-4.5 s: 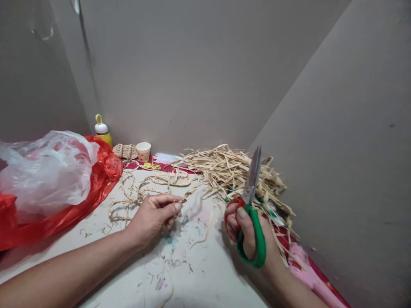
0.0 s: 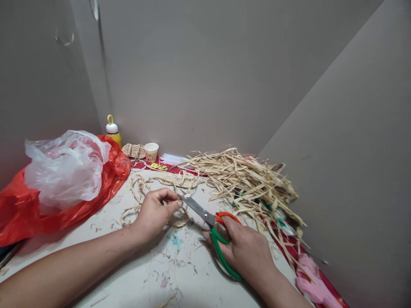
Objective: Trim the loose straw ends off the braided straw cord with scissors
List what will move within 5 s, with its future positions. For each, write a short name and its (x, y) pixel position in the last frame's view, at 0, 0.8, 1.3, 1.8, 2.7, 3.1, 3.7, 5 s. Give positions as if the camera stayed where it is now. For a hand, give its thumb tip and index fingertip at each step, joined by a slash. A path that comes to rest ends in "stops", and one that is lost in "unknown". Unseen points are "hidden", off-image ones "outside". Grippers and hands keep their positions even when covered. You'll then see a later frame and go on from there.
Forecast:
scissors with green and orange handles: (213, 224) (214, 225) (232, 216) (236, 183) (214, 145) (212, 153) (197, 165) (186, 176)
braided straw cord: (146, 198) (146, 199) (148, 200) (141, 203) (158, 210) (160, 221) (153, 227) (152, 232)
left hand: (181, 204)/(179, 205) (181, 204)/(179, 204) (186, 207)/(183, 206) (188, 217)/(195, 214) (196, 190)/(185, 199) (197, 196)/(197, 195) (165, 174)/(166, 172) (162, 170)/(161, 175)
right hand: (213, 230)/(221, 228) (211, 233)/(223, 229) (216, 224)/(223, 232) (205, 197)/(217, 192) (193, 159)/(199, 154) (192, 166)/(197, 162) (190, 175)/(198, 172) (184, 185)/(191, 178)

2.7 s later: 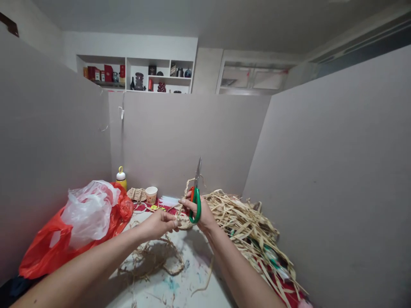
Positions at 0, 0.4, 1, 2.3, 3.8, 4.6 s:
scissors with green and orange handles: (196, 190) (196, 196) (188, 206) (182, 216) (192, 200) (181, 213)
braided straw cord: (157, 242) (159, 253) (153, 260) (152, 261) (156, 261) (151, 260)
left hand: (184, 223)/(178, 233) (185, 228)/(187, 230) (163, 212)/(164, 211) (161, 208)/(160, 213) (170, 224)/(170, 222) (155, 203)/(156, 199)
right hand: (182, 200)/(188, 196) (182, 206)/(188, 203) (183, 214)/(190, 212) (179, 223)/(186, 218) (178, 207)/(182, 207) (180, 219)/(184, 212)

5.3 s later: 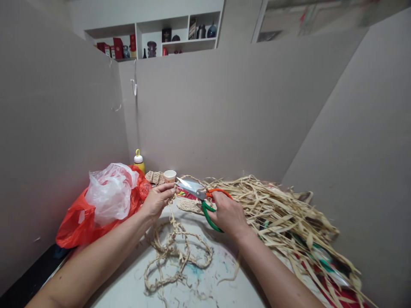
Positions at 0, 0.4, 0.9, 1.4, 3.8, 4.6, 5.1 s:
scissors with green and orange handles: (204, 197) (203, 198) (211, 197) (211, 196) (244, 182) (234, 182) (256, 176)
braided straw cord: (173, 248) (172, 248) (172, 247) (171, 245) (179, 237) (175, 237) (193, 241)
right hand: (204, 204)/(210, 197) (203, 205)/(210, 200) (207, 200)/(214, 199) (205, 202)/(213, 201) (212, 193)/(222, 188) (206, 194)/(214, 188) (222, 186)/(231, 181)

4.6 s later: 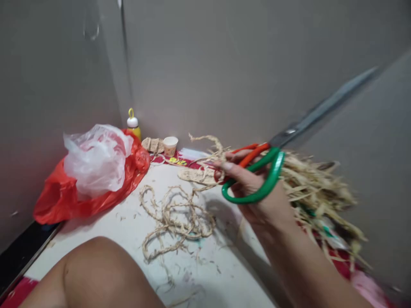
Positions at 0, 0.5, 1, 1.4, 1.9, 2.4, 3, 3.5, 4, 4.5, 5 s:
scissors with green and orange handles: (275, 145) (323, 136) (291, 142) (324, 136) (272, 143) (223, 157) (212, 166) (210, 165) (208, 168) (215, 165) (224, 160)
braided straw cord: (179, 216) (206, 224) (203, 222) (209, 217) (186, 214) (168, 219) (169, 217) (168, 218) (169, 218) (170, 219) (172, 222)
right hand: (224, 163)/(235, 156) (261, 152)/(267, 145) (247, 153)/(255, 150) (268, 144)/(276, 143) (242, 150)/(247, 153) (219, 168)/(225, 162) (211, 175)/(218, 167) (210, 176)/(217, 166) (209, 176)/(216, 167) (211, 173)/(219, 173) (210, 169)/(218, 169)

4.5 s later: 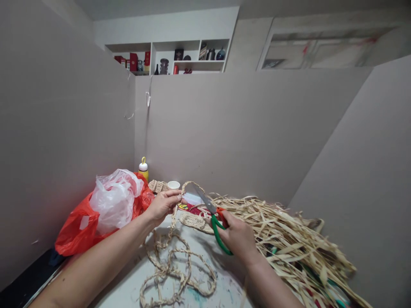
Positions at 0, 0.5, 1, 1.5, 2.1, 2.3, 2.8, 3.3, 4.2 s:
scissors with green and orange handles: (214, 212) (220, 208) (212, 214) (214, 214) (213, 214) (212, 213) (213, 214) (226, 209) (244, 200)
braided straw cord: (172, 261) (175, 263) (172, 261) (173, 260) (172, 262) (173, 263) (173, 264) (175, 265) (186, 265)
left hand: (184, 197)/(185, 194) (193, 206)/(195, 201) (186, 198)/(187, 192) (186, 200)/(189, 193) (187, 202)/(190, 196) (187, 204)/(190, 196) (186, 201)/(189, 195) (192, 209)/(193, 200) (212, 229)/(206, 226)
right hand: (211, 220)/(219, 220) (209, 215)/(216, 216) (211, 223)/(218, 217) (213, 222)/(220, 215) (213, 222)/(219, 215) (212, 222)/(218, 216) (213, 221)/(218, 218) (213, 211)/(217, 217) (220, 208)/(226, 206)

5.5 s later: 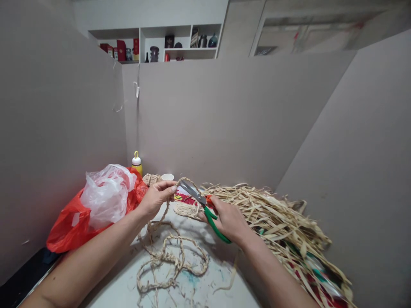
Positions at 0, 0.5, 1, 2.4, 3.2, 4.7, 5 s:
scissors with green and orange handles: (205, 204) (204, 205) (204, 206) (205, 204) (218, 193) (230, 261) (233, 261)
left hand: (177, 188)/(179, 186) (179, 189)/(179, 188) (179, 189)/(178, 188) (180, 191)/(181, 186) (200, 214)/(197, 203) (190, 226)/(189, 222) (192, 231)/(193, 225)
right hand: (205, 213)/(208, 208) (203, 212)/(207, 208) (202, 213)/(207, 208) (202, 211)/(209, 206) (202, 198)/(204, 200) (226, 280)/(231, 266) (228, 276)/(236, 267)

